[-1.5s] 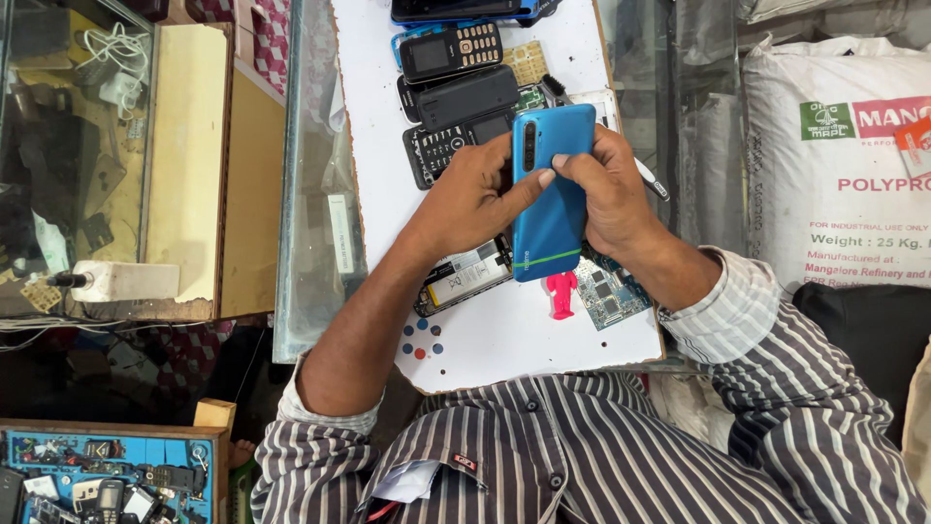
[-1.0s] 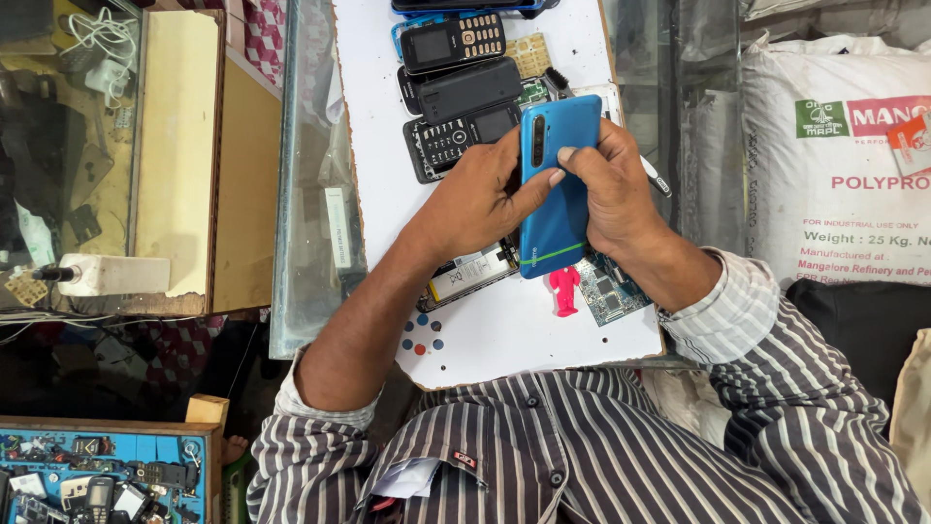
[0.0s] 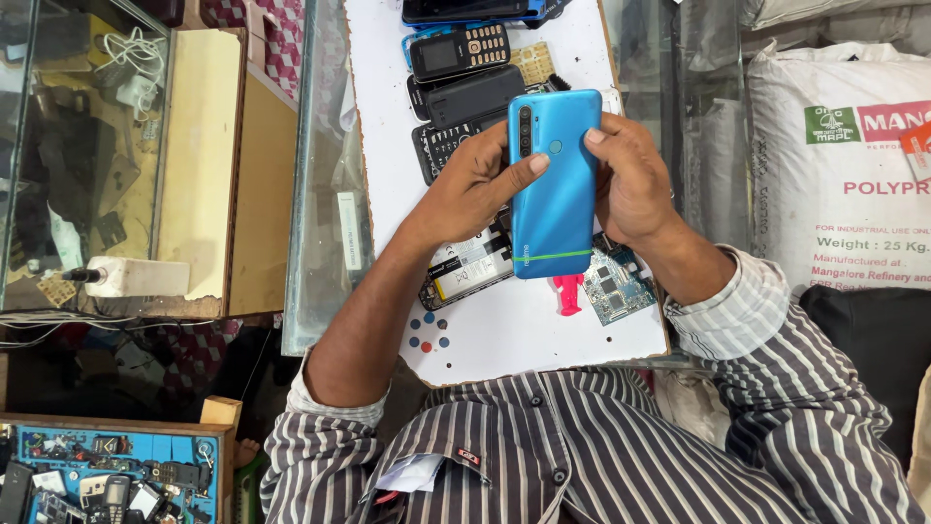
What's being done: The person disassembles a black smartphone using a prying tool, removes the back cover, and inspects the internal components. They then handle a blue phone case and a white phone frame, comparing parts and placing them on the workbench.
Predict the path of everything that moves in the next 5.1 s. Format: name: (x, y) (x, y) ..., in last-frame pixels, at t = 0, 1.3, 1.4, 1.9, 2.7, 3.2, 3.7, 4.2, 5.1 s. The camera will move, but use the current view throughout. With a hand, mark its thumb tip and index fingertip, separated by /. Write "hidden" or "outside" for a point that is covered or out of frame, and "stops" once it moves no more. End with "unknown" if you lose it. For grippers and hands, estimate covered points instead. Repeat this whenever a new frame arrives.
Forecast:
blue smartphone with green band: (553, 183) (522, 169) (526, 166) (531, 166) (532, 172) (534, 177) (542, 211) stops
left hand: (545, 161)/(556, 148) (529, 178)/(550, 153) (533, 179)/(556, 155) (531, 175)/(546, 136) (533, 182)/(545, 145) (537, 179)/(542, 147) (545, 197)/(586, 193) (554, 196)/(582, 194) (559, 200)/(587, 193)
right hand: (594, 135)/(559, 135) (530, 183)/(537, 131) (530, 192)/(539, 132) (533, 204)/(554, 120) (539, 190)/(553, 124) (542, 185)/(552, 132) (579, 142)/(570, 133) (578, 142)/(574, 139) (567, 157)/(567, 129)

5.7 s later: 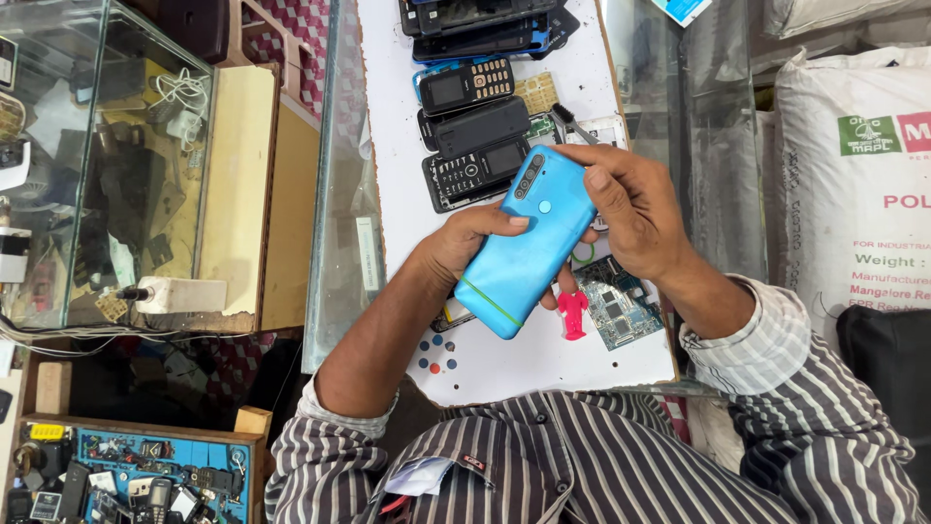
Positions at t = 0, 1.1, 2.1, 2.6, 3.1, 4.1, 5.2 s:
blue smartphone with green band: (529, 240) (483, 167) (415, 127) (418, 127) (415, 133) (358, 130) (416, 132)
white phone frame: (602, 132) (602, 132) (602, 132) (602, 132) (602, 132) (602, 132) (684, 93)
orange screwdriver: hidden (599, 183) (599, 183) (591, 137) (676, 83) (522, 174) (661, 77)
white and gray toothbrush with black bristles: (580, 131) (580, 131) (580, 131) (580, 131) (580, 131) (466, 207) (502, 232)
left hand: (524, 220)/(585, 213) (422, 125)/(531, 126) (353, 105)/(442, 68) (350, 102)/(443, 66) (325, 123)/(440, 84) (253, 118)/(375, 82) (327, 112)/(444, 82)
right hand: (594, 175)/(552, 152) (654, 94)/(625, 81) (592, 179)/(618, 168) (600, 156)/(614, 154) (657, 111)/(648, 112) (515, 197)/(525, 165) (661, 93)/(636, 103)

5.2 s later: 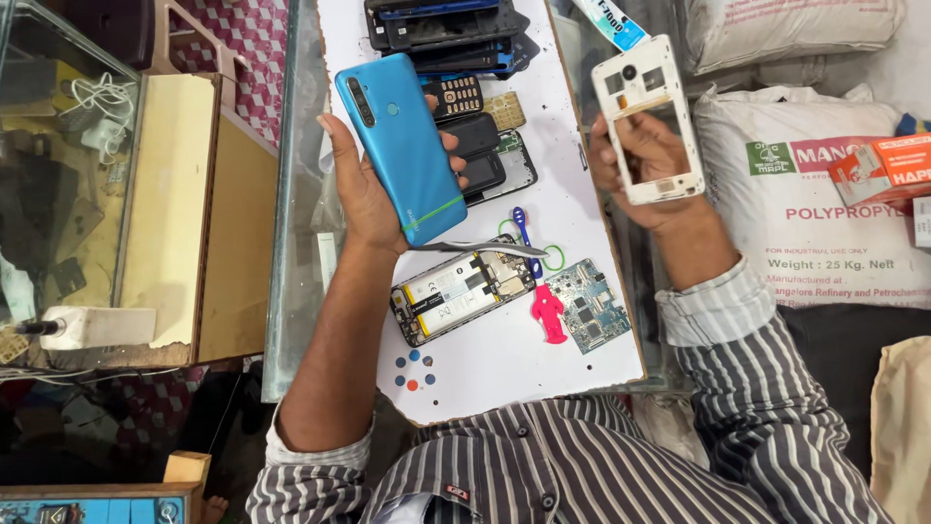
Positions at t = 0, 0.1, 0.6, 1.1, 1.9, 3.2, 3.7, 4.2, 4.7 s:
blue smartphone with green band: (402, 148) (404, 148) (405, 146) (404, 143) (415, 161) (401, 140) (406, 142) (409, 135) (436, 145)
white phone frame: (649, 122) (643, 128) (592, 166) (552, 232) (560, 237) (696, 171) (703, 186) (694, 190) (609, 170)
orange screwdriver: (626, 108) (619, 114) (616, 134) (604, 162) (574, 207) (675, 90) (675, 91) (676, 90) (646, 90)
left hand: (313, 125)/(429, 102) (315, 124)/(431, 101) (321, 122)/(434, 101) (325, 119)/(435, 100) (337, 128)/(437, 109) (315, 114)/(427, 93) (328, 130)/(429, 102) (338, 115)/(432, 84) (385, 106)/(468, 100)
right hand: (625, 122)/(603, 130) (624, 128)/(601, 135) (602, 151)/(598, 133) (605, 177)/(595, 151) (557, 237)/(578, 204) (676, 105)/(654, 110) (686, 125)/(675, 119) (695, 111)/(670, 121) (623, 110)/(620, 98)

